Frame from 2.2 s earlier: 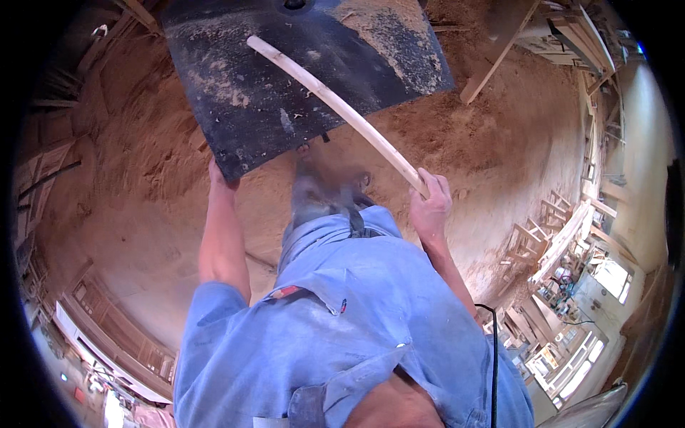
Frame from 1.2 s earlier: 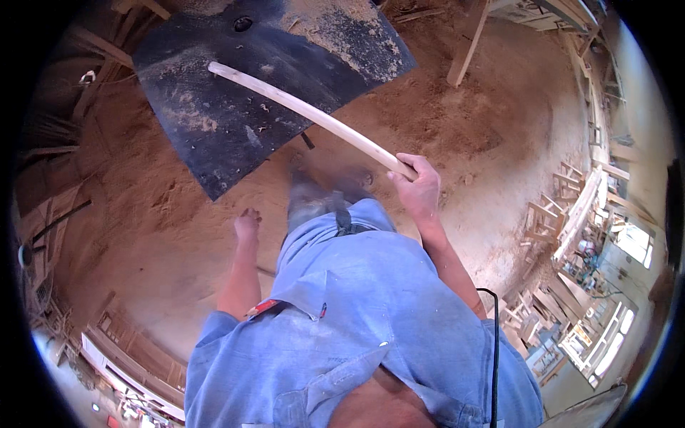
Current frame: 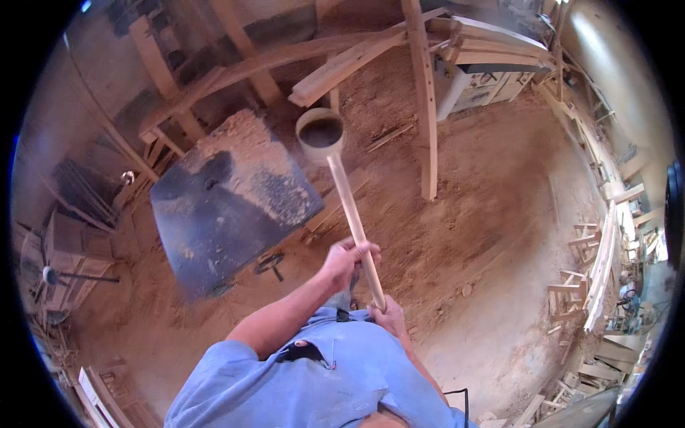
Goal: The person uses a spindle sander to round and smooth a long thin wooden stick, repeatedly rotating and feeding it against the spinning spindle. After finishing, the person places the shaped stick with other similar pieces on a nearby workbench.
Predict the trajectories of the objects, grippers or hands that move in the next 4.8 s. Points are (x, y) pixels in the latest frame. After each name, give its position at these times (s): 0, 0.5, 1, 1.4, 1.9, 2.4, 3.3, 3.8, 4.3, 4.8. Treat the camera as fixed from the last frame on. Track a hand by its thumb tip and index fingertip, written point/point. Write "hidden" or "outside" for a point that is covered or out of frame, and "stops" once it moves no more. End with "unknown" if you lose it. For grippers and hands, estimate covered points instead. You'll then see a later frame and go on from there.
rounded wooden stick with knots: (356, 230) (407, 212) (469, 214) (507, 183) (493, 167) (487, 158) (477, 66) (558, 108) (568, 164) (581, 167)
plain rounded wooden stick: hidden hidden hidden hidden (446, 45) (454, 40) (457, 35) (543, 99) (567, 146) (584, 154)
rounded wooden stick with dark spots: hidden hidden hidden hidden (450, 46) (459, 40) (464, 38) (551, 102) (567, 156) (581, 167)
left hand: (364, 245)/(370, 247) (401, 190)/(406, 194) (431, 153)/(424, 154) (427, 84)/(420, 85) (441, 48)/(435, 48) (441, 62)/(440, 61) (459, 63)/(453, 66) (525, 128)/(518, 124) (574, 147)/(575, 156) (591, 164)/(586, 167)
right hand: (369, 308)/(373, 306) (421, 280)/(428, 279) (453, 258)/(456, 262) (491, 204)/(493, 206) (475, 182)/(476, 188) (474, 172)/(476, 179) (471, 83)/(468, 84) (537, 121)/(534, 113) (543, 183)/(539, 184) (567, 193)/(572, 191)

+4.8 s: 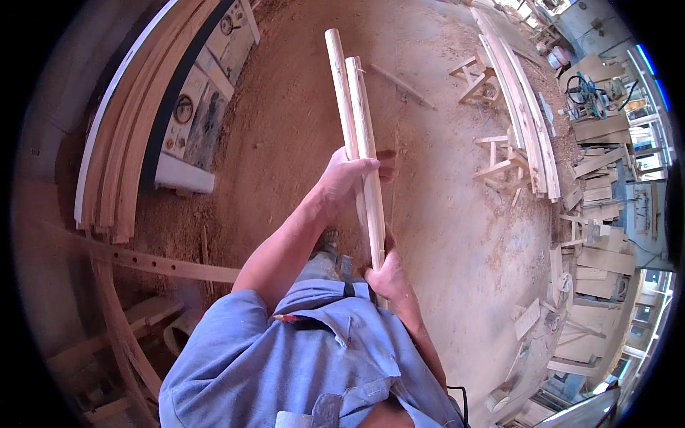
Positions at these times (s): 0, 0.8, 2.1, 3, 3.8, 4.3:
rounded wooden stick with knots: (368, 166) (412, 94) (371, 1) outside outside outside
plain rounded wooden stick: (350, 144) (400, 88) outside outside outside outside
rounded wooden stick with dark spots: (361, 193) hidden hidden outside hidden hidden
left hand: (378, 165)/(379, 146) (415, 74)/(418, 71) outside outside outside outside
right hand: (368, 266)/(381, 227) (452, 199)/(436, 179) (432, 52)/(414, 50) (387, 0)/outside outside outside

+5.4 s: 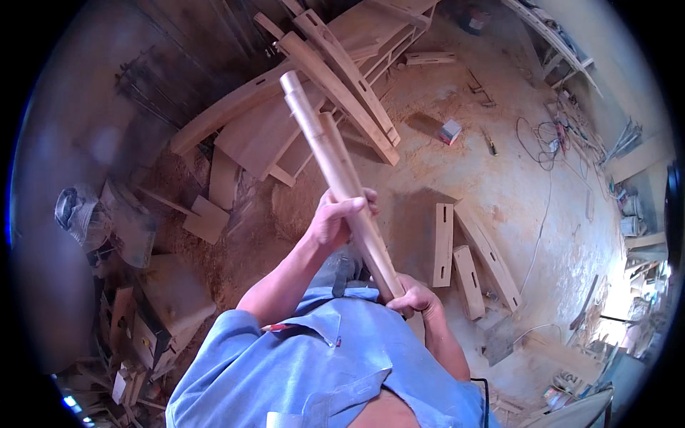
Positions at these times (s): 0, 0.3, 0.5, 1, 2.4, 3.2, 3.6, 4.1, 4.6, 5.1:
rounded wooden stick with knots: (348, 198) (380, 144) (393, 124) (409, 108) (538, 92) (562, 67) (553, 45) (527, 23) (526, 7) outside
plain rounded wooden stick: (337, 182) (365, 131) (376, 112) (389, 99) (539, 88) (574, 91) (570, 81) (591, 70) (574, 67) (567, 33)
rounded wooden stick with dark spots: (345, 160) hidden hidden hidden hidden (542, 66) (521, 45) (503, 29) (512, 16) outside
left hand: (360, 201)/(366, 190) (393, 136)/(384, 137) (402, 113)/(399, 118) (408, 87)/(413, 99) (544, 94)/(540, 101) (569, 64)/(569, 69) (552, 34)/(549, 38) (528, 21)/(525, 22) (530, 11)/(529, 10) outside
right hand: (387, 307)/(377, 281) (397, 255)/(403, 232) (405, 238)/(409, 218) (424, 213)/(443, 190) (545, 158)/(546, 158) (577, 149)/(574, 155) (588, 132)/(586, 138) (583, 70)/(582, 71) (570, 65)/(569, 66) (563, 32)/(563, 32)

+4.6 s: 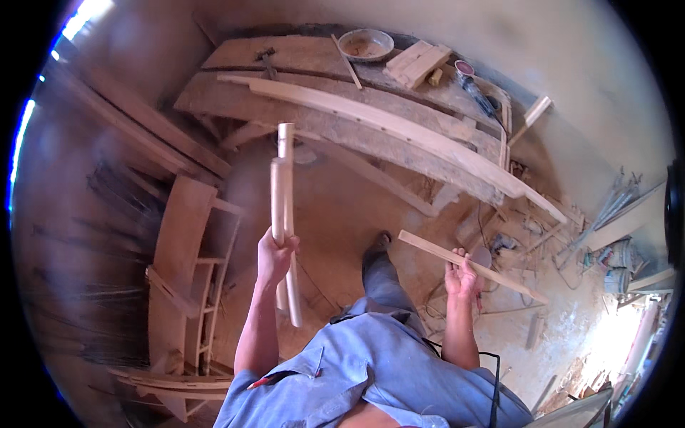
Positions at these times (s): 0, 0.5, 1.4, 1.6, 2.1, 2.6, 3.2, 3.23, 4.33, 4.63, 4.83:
rounded wooden stick with knots: (278, 230) (292, 107) (333, 88) (333, 79) (344, 86) (362, 112) (383, 173) (384, 188) (372, 152) (374, 140) (371, 131)
plain rounded wooden stick: (471, 266) (471, 138) (428, 85) (420, 99) stops
rounded wooden stick with dark spots: (289, 225) (275, 121) (323, 100) (326, 90) (334, 85) stops
left hand: (290, 239)/(289, 233) (280, 87)/(280, 90) (320, 75)/(323, 78) (323, 76)/(328, 80) (319, 79)/(320, 82) (348, 70)/(357, 71) (382, 143)/(385, 136) (379, 143)/(383, 129) (358, 116)/(365, 111) (354, 116)/(359, 114) (352, 117)/(358, 115)
right hand: (466, 255)/(466, 250) (462, 134)/(463, 132) (412, 95)/(420, 96) (367, 90)/(372, 92) (382, 107)/(378, 113) (389, 200)/(393, 200) (353, 216)/(362, 224) (352, 221)/(360, 230) (350, 174)/(358, 178) (346, 153)/(362, 162) (350, 125)/(371, 150)

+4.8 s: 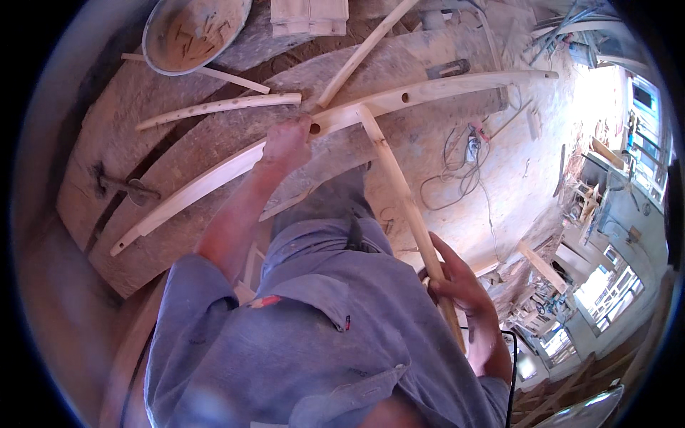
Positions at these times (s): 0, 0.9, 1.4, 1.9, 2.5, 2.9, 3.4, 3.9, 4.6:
rounded wooden stick with knots: (410, 209) (491, 170) (518, 180) (499, 218) (472, 252) (333, 177) (382, 194) (355, 207) (495, 191)
long wooden rail with round holes: (342, 117) (321, 130) (329, 124) (356, 131) (353, 117) stops
left hand: (303, 137)/(306, 126) (389, 140)/(389, 115) (277, 149)/(276, 141) (321, 151)/(320, 134) (376, 197)/(394, 183) (294, 189)/(304, 175) (295, 223)/(301, 205) (332, 237)/(324, 237) (462, 159)/(479, 170)
right hand: (436, 284)/(431, 235) (562, 233)/(517, 210) (576, 211)/(553, 224) (544, 228)/(526, 239) (567, 329)/(585, 288) (575, 300)/(575, 304) (469, 194)/(469, 168) (440, 201)/(437, 179) (541, 211)/(526, 201)

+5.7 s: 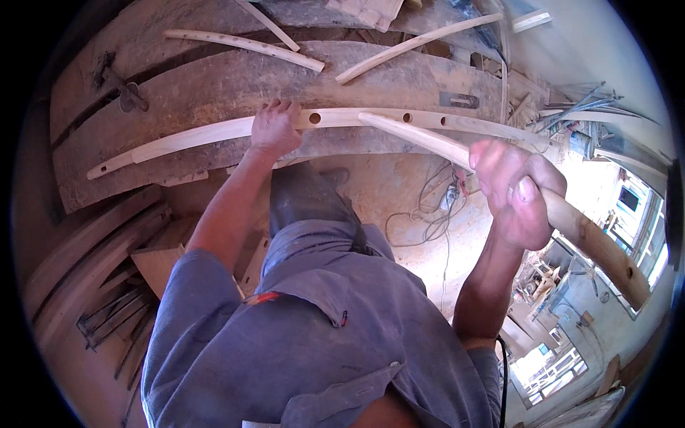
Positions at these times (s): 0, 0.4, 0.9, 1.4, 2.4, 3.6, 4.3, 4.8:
rounded wooden stick with knots: (503, 173) (499, 149) (522, 123) (512, 93) (496, 109) outside (262, 62) (318, 64)
rounded wooden stick with dark spots: (246, 44) (246, 44) (246, 44) (246, 44) (246, 44) (246, 44) (246, 44) (294, 57)
long wooden rail with round holes: (337, 118) (337, 118) (343, 115) (338, 111) (541, 177) (325, 122) (360, 121) (392, 116)
left hand: (296, 126)/(295, 112) (296, 127)/(296, 113) (298, 125)/(298, 108) (299, 123)/(298, 96) (616, 188)/(590, 196) (284, 136)/(292, 114) (261, 150)/(267, 124) (337, 105)/(342, 85)
right hand: (525, 187)/(509, 200) (511, 115)/(501, 150) (505, 67)/(495, 87) (484, 51)/(480, 59) (397, 80)/(412, 68) (312, 52)/(320, 41) (283, 81)/(287, 74) (348, 99)/(349, 92)

